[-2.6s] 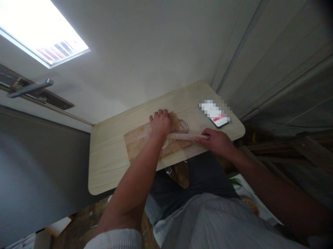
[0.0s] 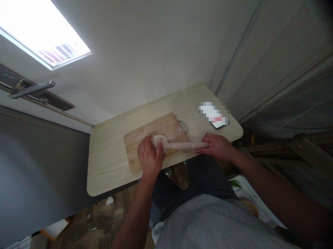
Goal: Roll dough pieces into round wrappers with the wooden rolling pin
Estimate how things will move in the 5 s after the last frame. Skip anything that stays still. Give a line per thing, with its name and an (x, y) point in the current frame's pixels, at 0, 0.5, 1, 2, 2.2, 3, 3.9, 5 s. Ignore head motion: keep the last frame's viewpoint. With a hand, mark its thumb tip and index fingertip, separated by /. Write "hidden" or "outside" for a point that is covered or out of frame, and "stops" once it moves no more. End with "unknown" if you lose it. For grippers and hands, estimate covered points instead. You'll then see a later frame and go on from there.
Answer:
left hand: (160, 143)/(153, 137) (157, 147)/(151, 143) (151, 137)/(153, 135) (166, 129)/(164, 124) (166, 128)/(165, 123) (167, 122)/(166, 119) (167, 124)/(165, 119) (164, 139)/(161, 130)
right hand: (196, 150)/(205, 149) (196, 147)/(207, 148) (196, 150)/(206, 149) (196, 148)/(202, 145) (197, 146)/(203, 141) (197, 140)/(203, 139) (197, 141)/(204, 141) (197, 150)/(203, 147)

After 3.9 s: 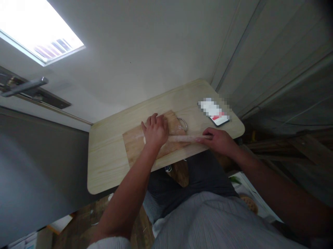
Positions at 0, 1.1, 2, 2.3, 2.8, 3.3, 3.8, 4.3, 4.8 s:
left hand: (166, 122)/(165, 117) (163, 138)/(160, 128) (157, 146)/(158, 128) (159, 126)/(159, 121) (165, 128)/(163, 123) (167, 127)/(162, 119) (169, 123)/(166, 116) (162, 120)/(163, 117) (166, 119)/(164, 117)
right hand: (198, 139)/(204, 139) (197, 148)/(204, 145) (197, 147)/(204, 146) (197, 147)/(203, 146) (197, 147)/(202, 145) (197, 146)/(207, 144) (198, 141)/(207, 146) (198, 142)/(203, 143) (196, 143)/(199, 143)

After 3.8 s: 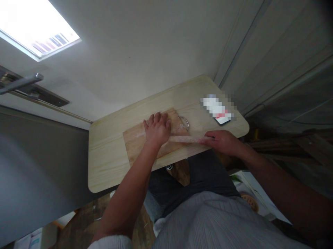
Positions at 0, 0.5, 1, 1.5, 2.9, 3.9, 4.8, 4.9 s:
wooden rolling pin: (184, 139) (184, 140) (183, 140) (184, 140) (184, 135) stops
left hand: (170, 122)/(168, 114) (163, 118)/(164, 116) (167, 117)/(165, 115) (169, 118)/(166, 115) (168, 112)/(167, 113) (168, 110)/(165, 113) (166, 108)/(164, 112) (166, 107)/(164, 111)
right hand: (201, 140)/(209, 145) (200, 142)/(205, 142) (198, 142)/(201, 142) (199, 144)/(204, 140) (200, 135)/(203, 140) (199, 139)/(203, 135) (199, 136)/(203, 140) (200, 136)/(203, 140)

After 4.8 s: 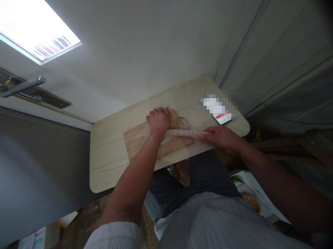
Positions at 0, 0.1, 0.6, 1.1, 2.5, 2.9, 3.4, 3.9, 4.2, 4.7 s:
left hand: (166, 108)/(164, 113) (166, 108)/(164, 112) (168, 110)/(168, 113) (173, 120)/(167, 115) (171, 121)/(169, 119) (171, 118)/(169, 117) (171, 116)/(169, 115) (171, 114)/(168, 114) (171, 114)/(168, 111) (170, 112)/(167, 110)

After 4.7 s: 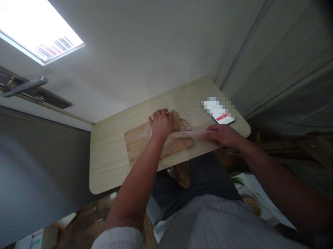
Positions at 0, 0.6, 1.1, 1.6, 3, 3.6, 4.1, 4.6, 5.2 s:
left hand: (171, 113)/(168, 112) (169, 110)/(168, 111) (166, 121)/(165, 118) (168, 120)/(165, 115) (165, 114)/(164, 114) (167, 111)/(166, 111) (167, 109)/(166, 109) (168, 109)/(167, 109) (168, 115)/(167, 111)

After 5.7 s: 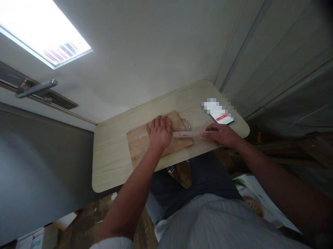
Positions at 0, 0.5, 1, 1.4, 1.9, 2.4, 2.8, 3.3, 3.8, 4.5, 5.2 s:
left hand: (170, 124)/(167, 117) (169, 130)/(166, 119) (169, 132)/(166, 121) (170, 131)/(166, 122) (159, 138)/(151, 133) unknown
right hand: (201, 135)/(206, 134) (202, 135)/(206, 134) (202, 137)/(206, 135) (202, 136)/(206, 136) (204, 132)/(209, 136) (207, 131)/(211, 135) (207, 132)/(210, 135) (205, 134)/(207, 136) (205, 135)/(206, 134) (206, 135)/(207, 131) (207, 129)/(208, 128)

